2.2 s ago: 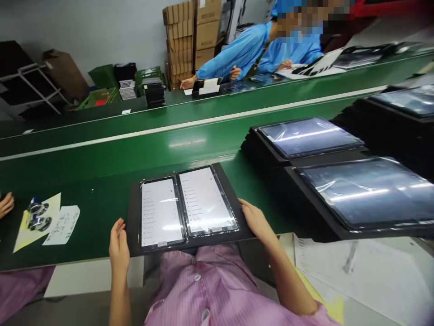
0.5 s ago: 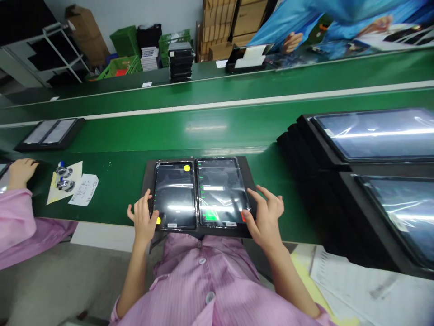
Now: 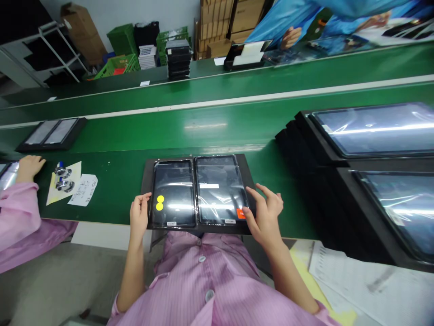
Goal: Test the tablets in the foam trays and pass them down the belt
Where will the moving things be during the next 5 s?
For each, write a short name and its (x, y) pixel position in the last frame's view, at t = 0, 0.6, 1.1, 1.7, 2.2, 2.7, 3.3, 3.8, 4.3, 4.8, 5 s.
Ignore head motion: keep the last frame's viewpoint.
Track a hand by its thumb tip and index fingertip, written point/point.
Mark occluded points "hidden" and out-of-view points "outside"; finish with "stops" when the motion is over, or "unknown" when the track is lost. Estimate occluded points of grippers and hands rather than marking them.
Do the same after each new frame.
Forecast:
left hand: (145, 199)/(150, 199) (143, 210)/(153, 197) (152, 209)/(153, 189) (167, 188)/(164, 166) (192, 187)/(184, 176) (179, 170)/(179, 166) (189, 154)/(191, 162) (193, 148)/(189, 160) (192, 154)/(197, 159) (181, 164)/(189, 152) (179, 163)/(185, 151)
right hand: (244, 206)/(246, 186) (235, 204)/(231, 186) (219, 198)/(218, 184) (244, 180)/(240, 166) (224, 160)/(220, 159) (237, 155)/(226, 160) (243, 153)/(230, 155) (239, 152)/(234, 157) (246, 148)/(229, 152) (233, 156)/(223, 161) (239, 154)/(228, 155)

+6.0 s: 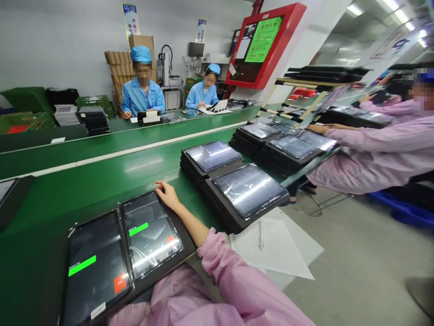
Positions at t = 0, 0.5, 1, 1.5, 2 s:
right hand: (157, 190)/(154, 183) (157, 189)/(154, 187) (164, 207)/(159, 212) (163, 202)/(163, 199) (162, 205)/(163, 202)

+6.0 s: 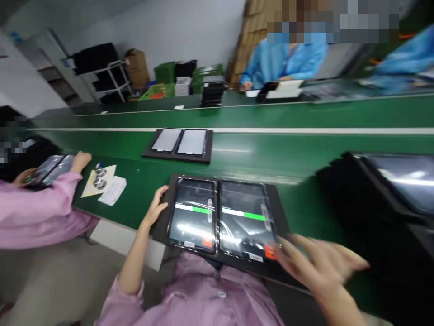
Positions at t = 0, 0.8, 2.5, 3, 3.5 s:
black foam tray with two tablets: (218, 217) (218, 217) hidden outside outside
left hand: (168, 201)/(167, 187) (172, 214)/(165, 189) unknown
right hand: (256, 236)/(254, 225) (267, 197)/(265, 194) unknown

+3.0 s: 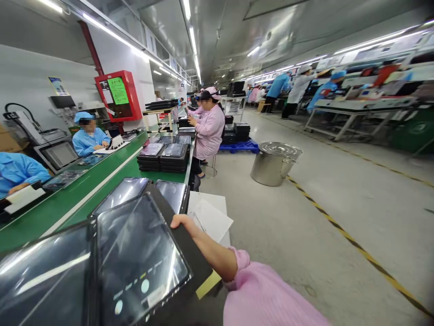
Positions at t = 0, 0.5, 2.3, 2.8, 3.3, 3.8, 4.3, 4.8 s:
black foam tray with two tablets: (95, 263) (138, 200) stops
right hand: (177, 227)/(170, 225) (179, 206)/(178, 201) (72, 297)/(81, 296) outside (155, 305)/(138, 300) outside outside outside

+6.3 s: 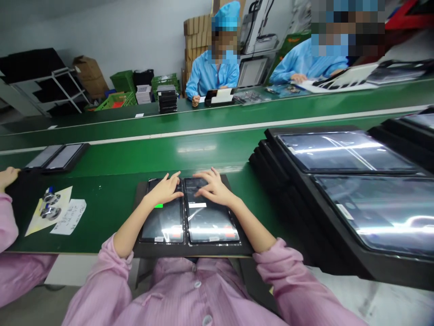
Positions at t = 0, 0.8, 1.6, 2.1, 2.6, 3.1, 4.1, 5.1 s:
left hand: (183, 194)/(180, 186) (180, 191)/(175, 194) unknown
right hand: (199, 188)/(196, 194) (221, 173)/(212, 181) (220, 170)/(214, 173) (218, 175)/(216, 181) (224, 166)/(216, 174) (217, 173)/(211, 172) (223, 180)/(220, 173) (231, 194)/(221, 196)

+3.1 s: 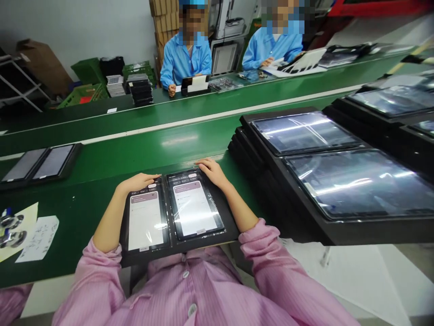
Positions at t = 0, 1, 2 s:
left hand: (155, 181)/(161, 176) (153, 191)/(156, 175) (154, 193)/(158, 171)
right hand: (199, 165)/(193, 165) (205, 172)/(202, 165) (214, 185)/(204, 188)

